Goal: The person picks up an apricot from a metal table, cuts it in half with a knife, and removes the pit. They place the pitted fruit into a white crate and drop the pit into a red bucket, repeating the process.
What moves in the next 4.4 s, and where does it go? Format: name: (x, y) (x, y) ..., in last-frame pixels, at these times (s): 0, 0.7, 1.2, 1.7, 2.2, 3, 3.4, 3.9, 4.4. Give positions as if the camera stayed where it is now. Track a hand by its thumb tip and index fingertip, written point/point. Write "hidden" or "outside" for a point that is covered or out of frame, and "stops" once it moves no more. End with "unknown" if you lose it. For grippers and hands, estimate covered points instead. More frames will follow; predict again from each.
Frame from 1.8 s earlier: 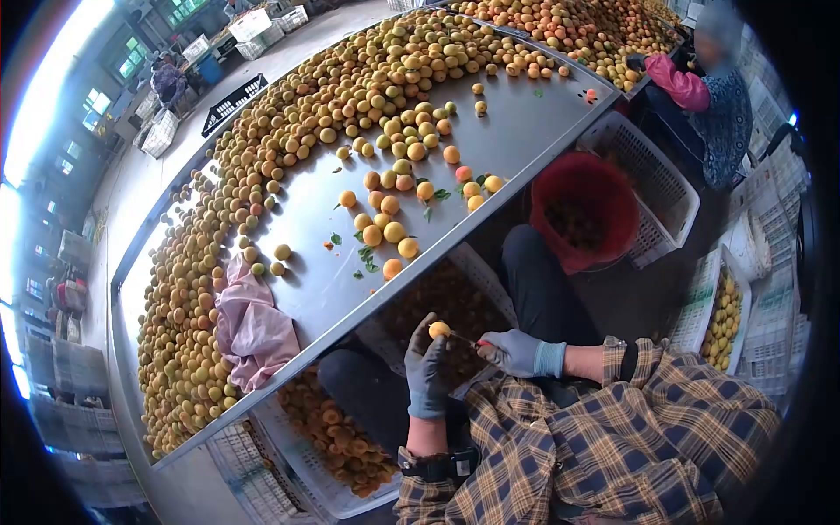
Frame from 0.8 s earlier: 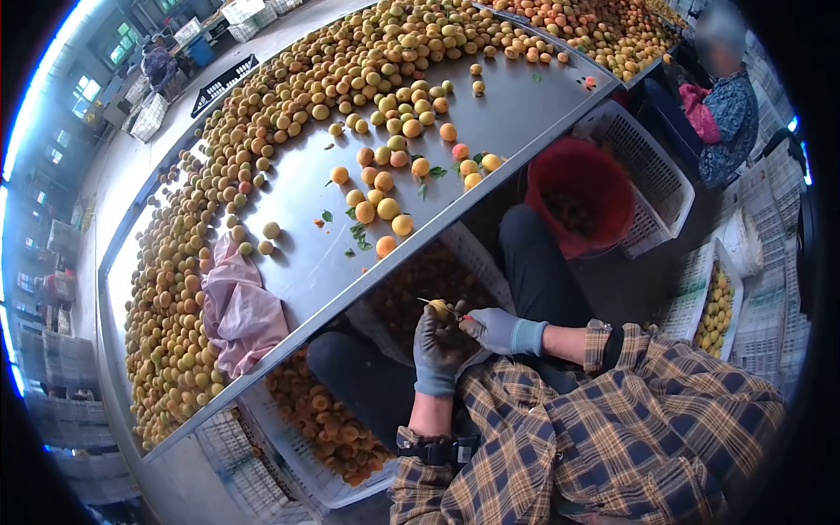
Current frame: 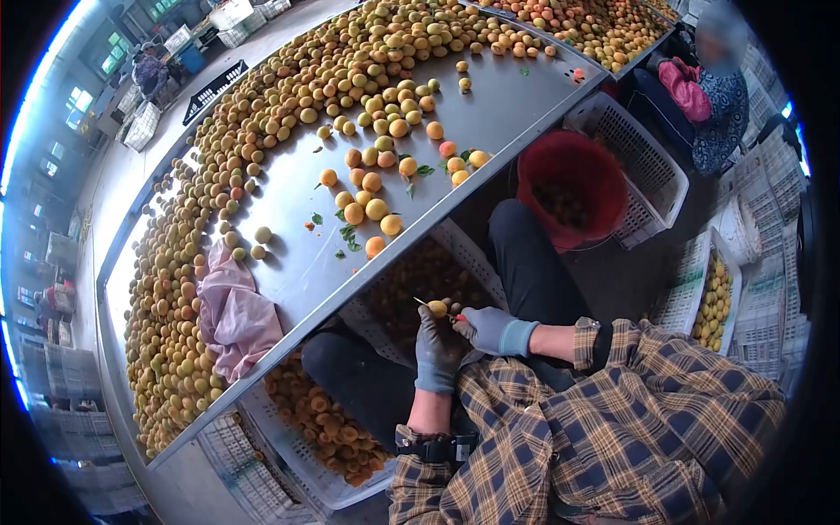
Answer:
red-handled curved knife: (450, 315) (454, 317) (438, 306) (457, 285) (461, 248) (449, 263) (449, 261) (482, 235) (461, 273)
small yellow apricot: (437, 308) (427, 311) (430, 311) (434, 310) (449, 323) (465, 338) (464, 332) (460, 324) (471, 337)
left hand: (420, 308)/(443, 302) (410, 312)/(433, 302) (451, 311)/(471, 305) (417, 311)/(441, 293) (424, 309)/(455, 298) (452, 315)/(467, 310) (449, 313)/(463, 321) (437, 307)/(462, 304) (455, 315)/(470, 314)
right hand: (456, 325)/(470, 326) (458, 334)/(469, 327) (459, 326)/(447, 300) (454, 306)/(448, 301) (446, 274)/(439, 280) (436, 293)/(437, 297) (437, 288)/(440, 290) (461, 253)/(460, 265) (440, 296)/(445, 297)

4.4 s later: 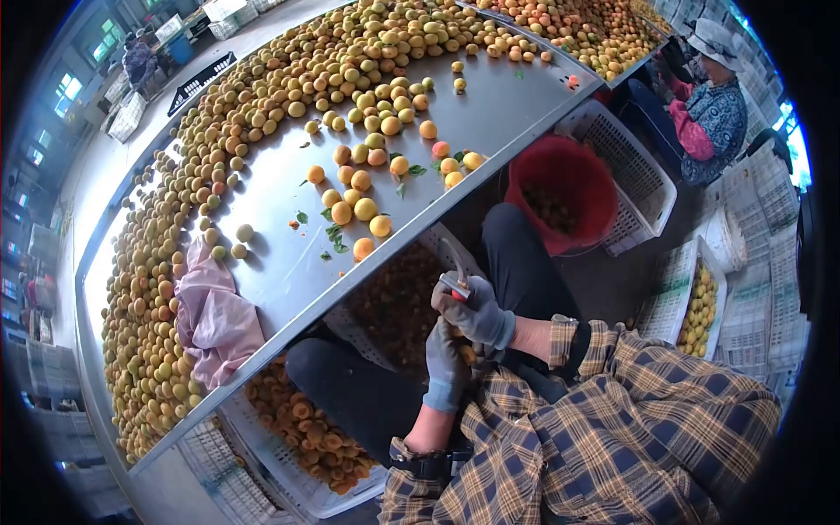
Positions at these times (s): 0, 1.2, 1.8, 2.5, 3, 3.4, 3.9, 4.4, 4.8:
red-handled curved knife: (458, 280) (458, 241) (461, 246) (438, 282) (437, 293) (436, 289) (475, 258) (462, 266) (458, 268)
small yellow apricot: (463, 345) (455, 334) (464, 332) (440, 331) (444, 327) (444, 323) (456, 340) stops
left hand: (447, 322)/(462, 321) (437, 318)/(457, 343) (452, 322)/(462, 317) (437, 321)/(437, 311) (457, 328)/(443, 316) (453, 323)/(440, 312) (453, 323)/(456, 316) (425, 319)/(449, 316) (433, 315)/(446, 314)
right hand: (436, 303)/(441, 304) (446, 260)/(450, 276) (441, 268)/(443, 276) (438, 307)/(443, 303) (440, 316)/(449, 313) (437, 306)/(441, 308) (455, 280)/(449, 287) (440, 288)/(438, 297) (440, 291)/(436, 295)

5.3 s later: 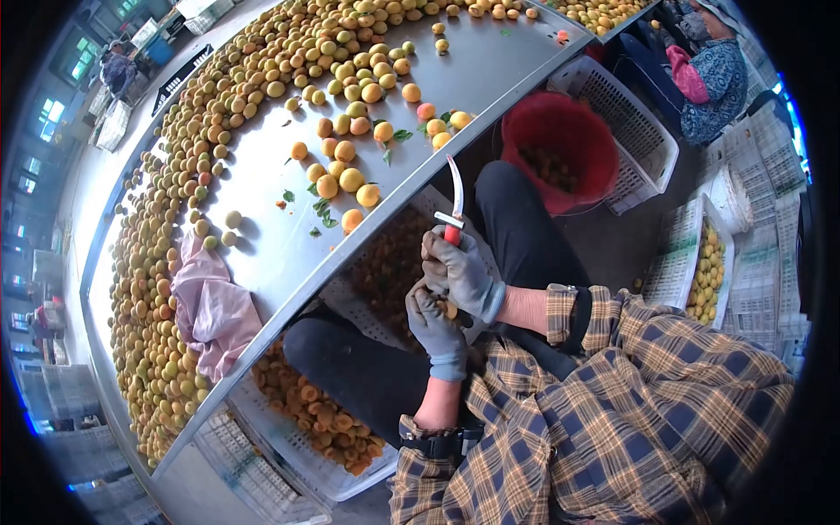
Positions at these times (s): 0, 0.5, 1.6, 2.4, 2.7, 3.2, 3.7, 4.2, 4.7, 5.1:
red-handled curved knife: (455, 215) (463, 227) (446, 215) (446, 224) (422, 309) (430, 267) (426, 273) (421, 282) (437, 287) (420, 288)
orange apricot: (352, 220) (352, 220) (352, 220) (352, 220) (352, 220) (352, 220) (353, 222) (364, 268) (403, 281) (412, 293)
left hand: (419, 290)/(434, 285) (416, 293)/(455, 284) (417, 294)/(443, 281) (405, 288)/(443, 285) (399, 285)/(438, 272) (350, 320)/(357, 310) (343, 213)/(333, 210) (348, 275)/(351, 250) (391, 291)/(407, 274) (413, 300)/(418, 277)
right hand: (428, 239)/(428, 248) (429, 251)/(433, 260) (425, 237)/(429, 255) (426, 248)/(431, 255) (446, 312)/(430, 296) (443, 281)/(438, 261) (442, 289)/(440, 278) (441, 301)/(436, 299) (452, 306)/(451, 307) (443, 306)/(438, 304)

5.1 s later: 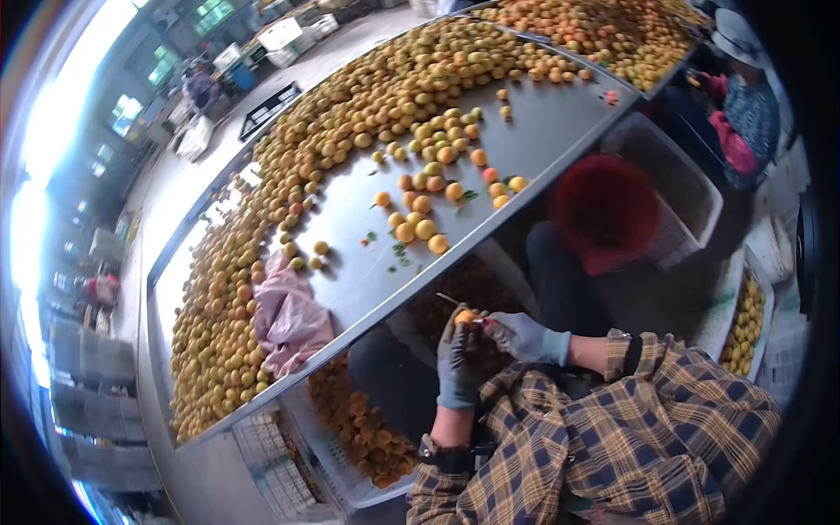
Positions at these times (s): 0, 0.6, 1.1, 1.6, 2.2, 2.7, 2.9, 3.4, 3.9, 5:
red-handled curved knife: (472, 315) (455, 319) (459, 311) (476, 331) (476, 334) (479, 331) (469, 324) (471, 328) (477, 330) (464, 318)
orange apricot: (466, 319) (449, 341) (455, 329) (458, 324) (459, 324) (464, 323) (458, 322) (459, 323) (464, 324) hidden
left hand: (466, 322)/(472, 306) (445, 342)/(448, 334) (444, 333)/(454, 325) (447, 330)/(456, 315) (443, 326)/(468, 314) (445, 324)/(469, 316) (449, 322)/(463, 316) (445, 324)/(465, 319) (447, 321)/(473, 321) (459, 324)/(481, 322)
right hand: (488, 329)/(485, 330) (465, 337)/(457, 340) (471, 322)/(478, 317) (484, 341)/(490, 344) (483, 344)/(492, 346) (482, 340)/(488, 336) (475, 334)/(478, 337) (475, 335)/(489, 342) (478, 337)/(488, 339) (471, 333)/(476, 321)

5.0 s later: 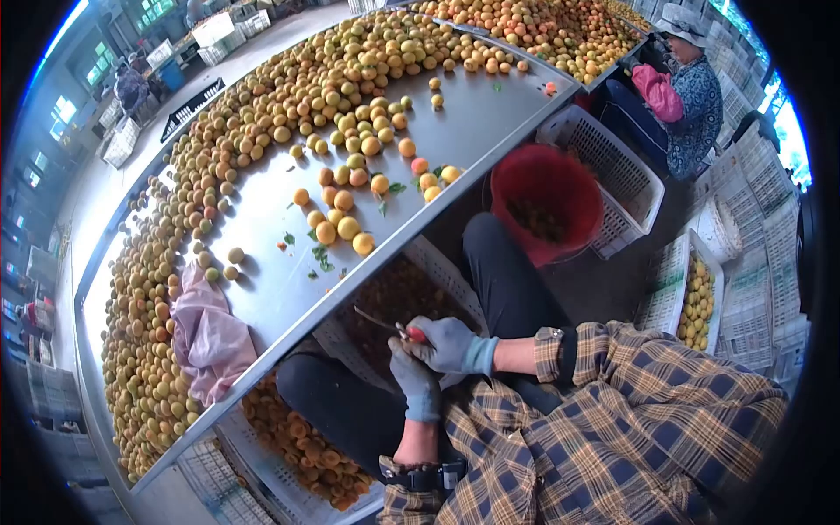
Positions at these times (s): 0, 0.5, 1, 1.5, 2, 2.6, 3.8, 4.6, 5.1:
red-handled curved knife: (398, 329) (402, 339) (446, 269) (438, 296) (460, 267) (441, 257) (414, 297) (452, 289) (480, 264)
orange apricot: hidden (403, 351) (436, 347) (441, 362) (434, 348) (436, 353) (262, 402) hidden hidden
left hand: (393, 336)/(418, 331) (383, 340)/(403, 320) (409, 333)/(440, 332) (422, 341)/(431, 329) (412, 336)/(443, 333) (409, 338)/(440, 345) (274, 398)/(263, 391) (337, 241)/(326, 239) (384, 202)/(365, 189)
right hand: (408, 346)/(412, 331) (417, 353)/(403, 338) (417, 297)/(407, 300) (412, 309)/(412, 320) (430, 281)/(427, 296) (421, 272)/(423, 290) (423, 315)/(421, 311) (460, 304)/(450, 300) (491, 276)/(476, 272)

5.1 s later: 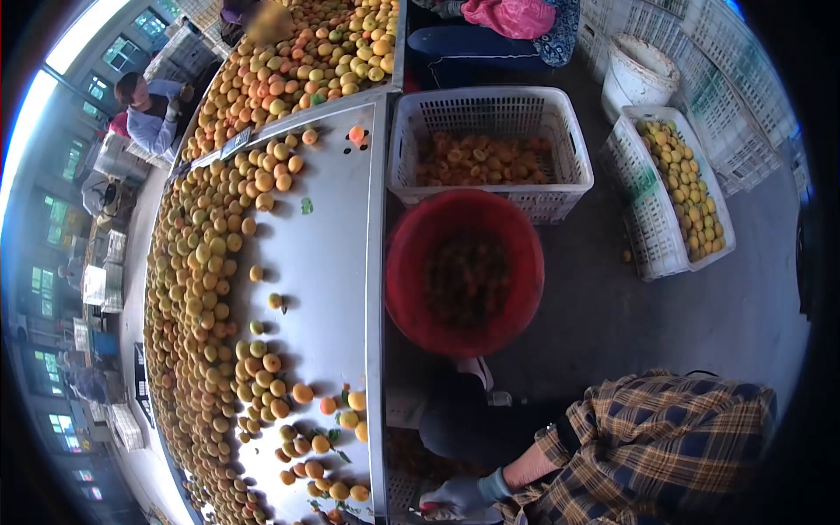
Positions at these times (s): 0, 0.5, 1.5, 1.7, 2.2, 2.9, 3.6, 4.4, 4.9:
red-handled curved knife: (420, 509) (417, 506) outside outside (432, 524) (424, 516) (434, 507) stops
yellow-orange apricot: hidden hidden outside outside outside outside (412, 512) stops
left hand: (339, 514)/(322, 512) (340, 507)/(325, 513) outside/(404, 521) outside/(407, 522) outside/(403, 523) outside/(404, 518) (408, 516)/(412, 507) stops
right hand: (430, 520)/(422, 511) (428, 513)/(419, 507) outside/(441, 522) outside outside/(447, 518) (433, 524)/(441, 510) (440, 514)/(449, 501) stops

